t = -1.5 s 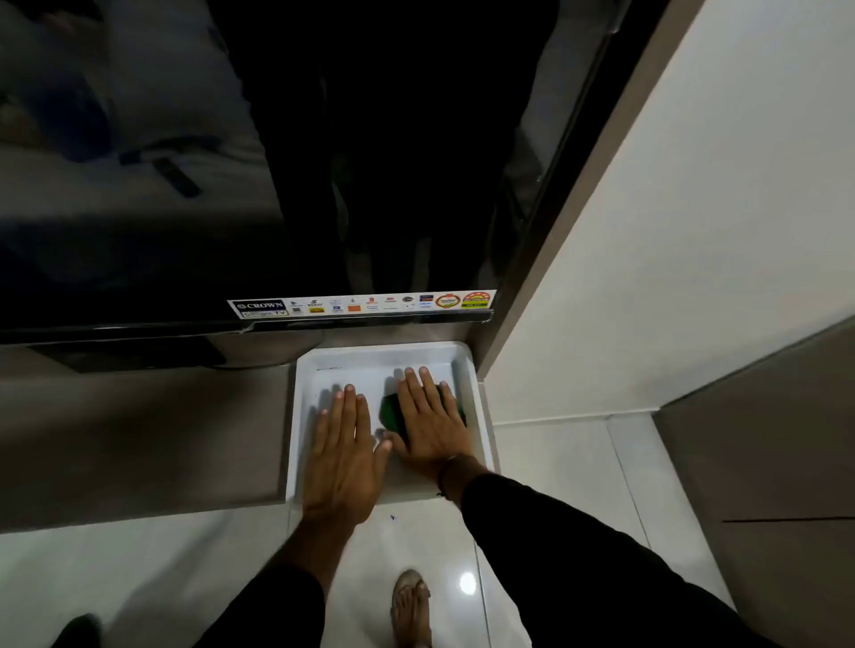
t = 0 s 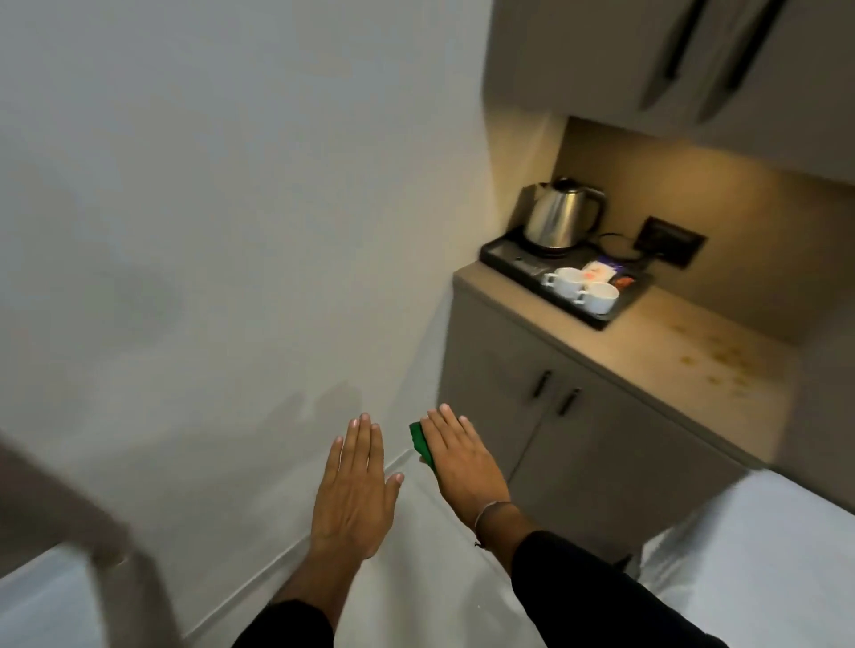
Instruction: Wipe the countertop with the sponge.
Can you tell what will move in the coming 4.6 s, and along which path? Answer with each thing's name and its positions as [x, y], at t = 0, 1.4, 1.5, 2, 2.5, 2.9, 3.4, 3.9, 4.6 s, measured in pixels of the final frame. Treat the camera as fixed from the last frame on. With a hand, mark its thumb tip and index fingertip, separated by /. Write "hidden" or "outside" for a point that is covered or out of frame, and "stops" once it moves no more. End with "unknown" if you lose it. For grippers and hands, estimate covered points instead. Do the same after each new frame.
green sponge: [436, 442] [711, 380] [711, 382] [722, 383] [735, 372] [735, 363] [741, 347] [710, 333] [696, 325]
left hand: [406, 465]/[377, 421] [642, 359]/[636, 333] [641, 357]/[635, 333] [639, 358]/[633, 337] stops
right hand: [453, 444]/[438, 403] [679, 371]/[694, 364] [682, 377]/[693, 367] [701, 384]/[707, 367] [717, 375]/[720, 357] [719, 366]/[722, 349] [718, 343]/[723, 330] [688, 328]/[692, 316] [672, 321]/[674, 309]

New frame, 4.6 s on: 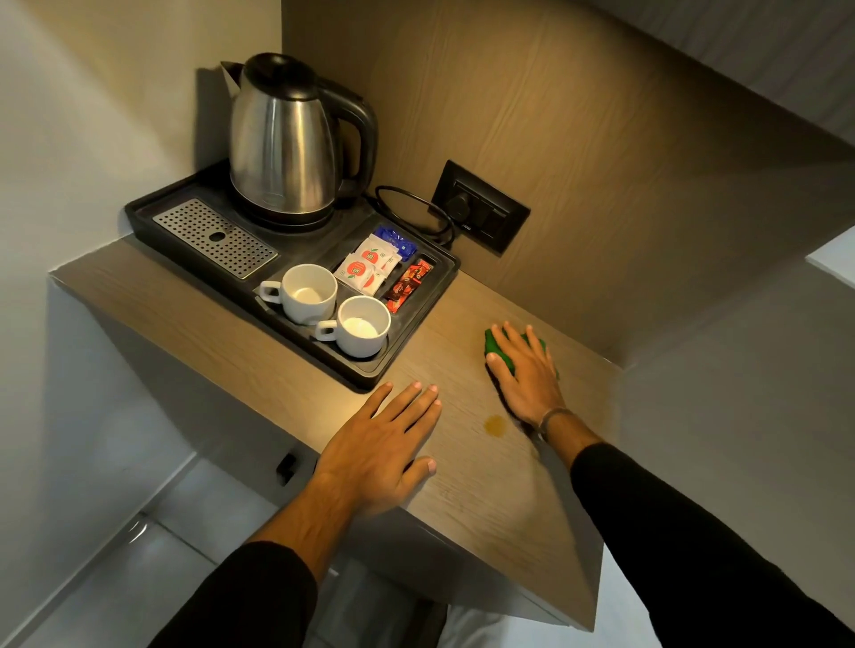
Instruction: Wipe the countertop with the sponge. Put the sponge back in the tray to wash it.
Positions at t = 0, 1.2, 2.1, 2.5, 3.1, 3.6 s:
green sponge: [518, 355] [519, 440] [522, 450] [439, 513] outside hidden
left hand: [436, 457]/[438, 399] [433, 454]/[436, 398] [424, 466]/[421, 404] [279, 606]/[267, 497] unknown
right hand: [488, 351]/[493, 324] [488, 449]/[488, 408] [491, 444]/[498, 412] [400, 535]/[408, 480] unknown

